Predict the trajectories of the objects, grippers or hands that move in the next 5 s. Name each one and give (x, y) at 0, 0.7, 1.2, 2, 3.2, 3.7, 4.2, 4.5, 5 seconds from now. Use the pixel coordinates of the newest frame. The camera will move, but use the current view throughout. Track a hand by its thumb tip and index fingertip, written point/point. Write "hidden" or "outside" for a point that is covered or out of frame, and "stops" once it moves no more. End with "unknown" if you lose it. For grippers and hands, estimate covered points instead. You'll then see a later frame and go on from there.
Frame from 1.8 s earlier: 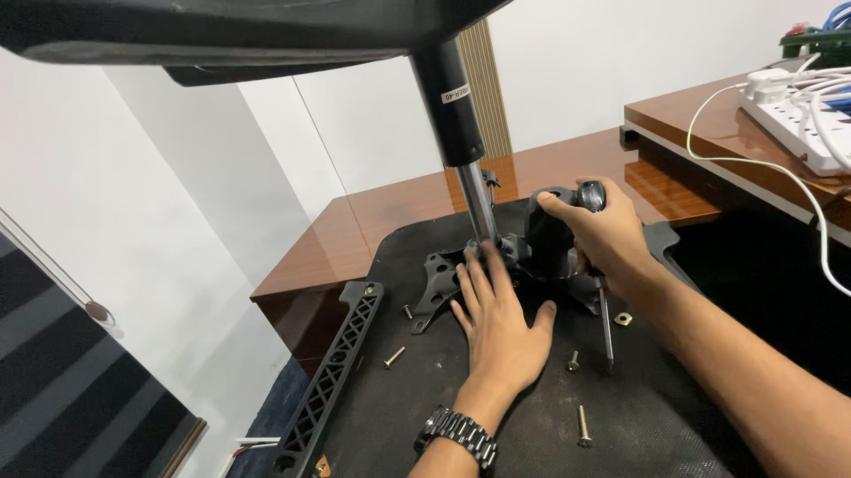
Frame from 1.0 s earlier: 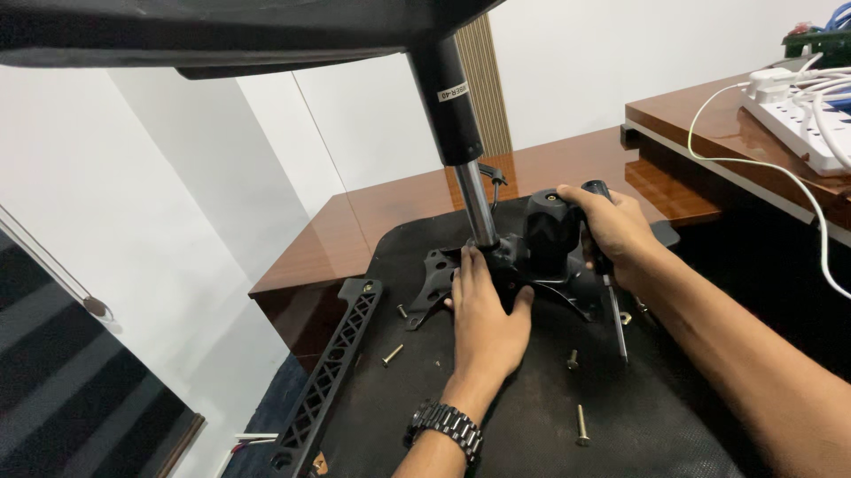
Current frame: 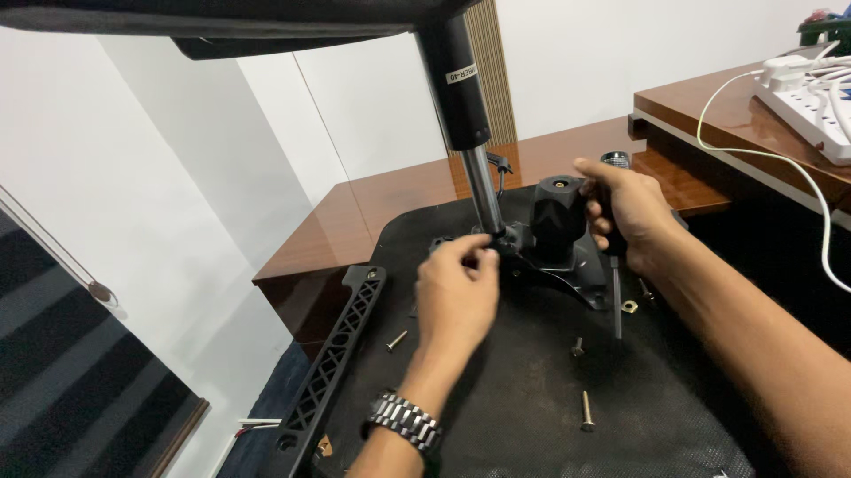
black-handled screwdriver: (614, 250) (632, 255) (635, 267) (639, 262) (625, 277) (616, 268) stops
chair base with gas cylinder and tilt mechanism: (493, 234) (494, 233) (484, 246) (480, 242) (475, 252) (476, 250) (480, 246) (478, 246) (464, 243)
left hand: (491, 253)/(485, 243) (524, 270)/(494, 252) (518, 265)/(458, 249) (595, 278)/(452, 224) (559, 303)/(458, 241) (549, 305)/(457, 233) (571, 289)/(452, 233) (554, 286)/(452, 228) (530, 303)/(442, 222)
right hand: (583, 168)/(594, 192) (588, 178)/(594, 200) (565, 187)/(581, 228) (585, 195)/(580, 217) (542, 216)/(578, 246) (551, 209)/(564, 232) (568, 199)/(574, 217) (568, 199)/(576, 215) (559, 210)/(575, 222)

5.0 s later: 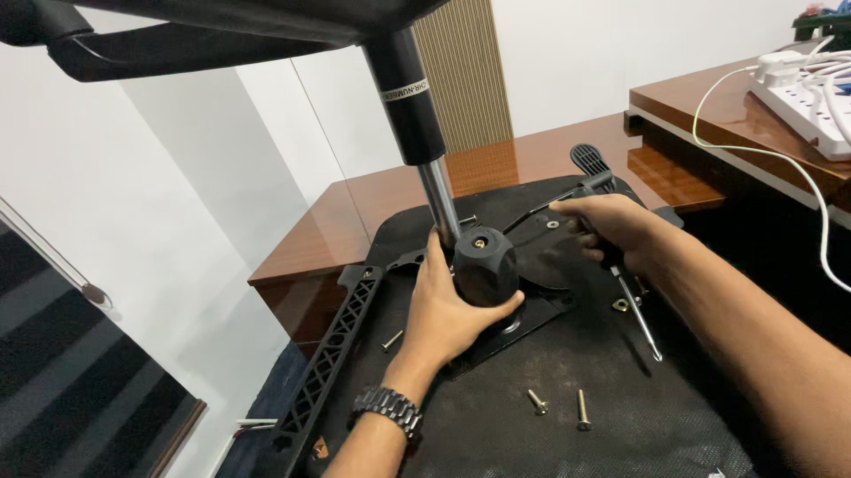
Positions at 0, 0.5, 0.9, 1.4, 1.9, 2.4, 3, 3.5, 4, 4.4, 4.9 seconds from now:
black-handled screwdriver: (613, 267) (509, 181) (546, 183) (540, 149) (626, 234) (607, 222) (595, 177) (550, 207) (542, 223) (545, 222) (544, 230)
chair base with gas cylinder and tilt mechanism: (452, 244) (527, 231) (527, 231) (527, 231) (527, 231) (527, 231) (449, 245) (440, 245) (442, 246) (444, 247) (436, 241)
long brass screw: (392, 340) (432, 322) (465, 307) (495, 235) (555, 260) (613, 283) (593, 297) stops
metal screw: (467, 220) (467, 220) hidden hidden hidden (625, 278) (627, 286) hidden hidden hidden hidden
left hand: (523, 304)/(434, 222) (415, 314)/(424, 303) (465, 311)/(467, 285) (493, 239)/(503, 229) (640, 288)/(643, 277) (590, 290)/(593, 279) (515, 260)/(473, 243) (503, 273)/(455, 246) (523, 299)/(425, 247) (505, 303)/(418, 259) (486, 302)/(419, 248)
right hand: (554, 208)/(571, 219) (513, 201)/(523, 186) (539, 203)/(550, 183) (545, 165)/(547, 158) (634, 271)/(644, 254) (604, 252)/(623, 234) (559, 106)/(575, 117) (574, 136)/(592, 134) (565, 167)/(583, 176) (571, 176)/(613, 157) (566, 178)/(605, 167)

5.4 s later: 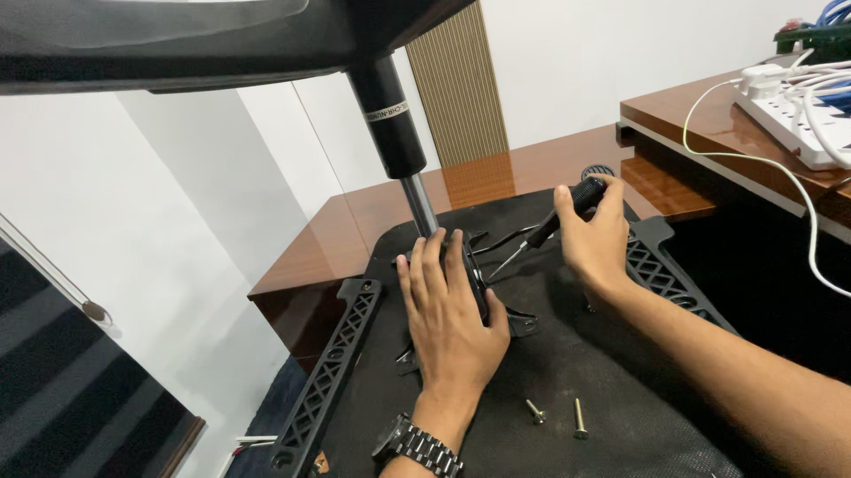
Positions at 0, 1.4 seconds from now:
left hand: (490, 295)/(451, 235) (489, 303)/(487, 289)
right hand: (561, 194)/(590, 187) (595, 193)/(603, 190)

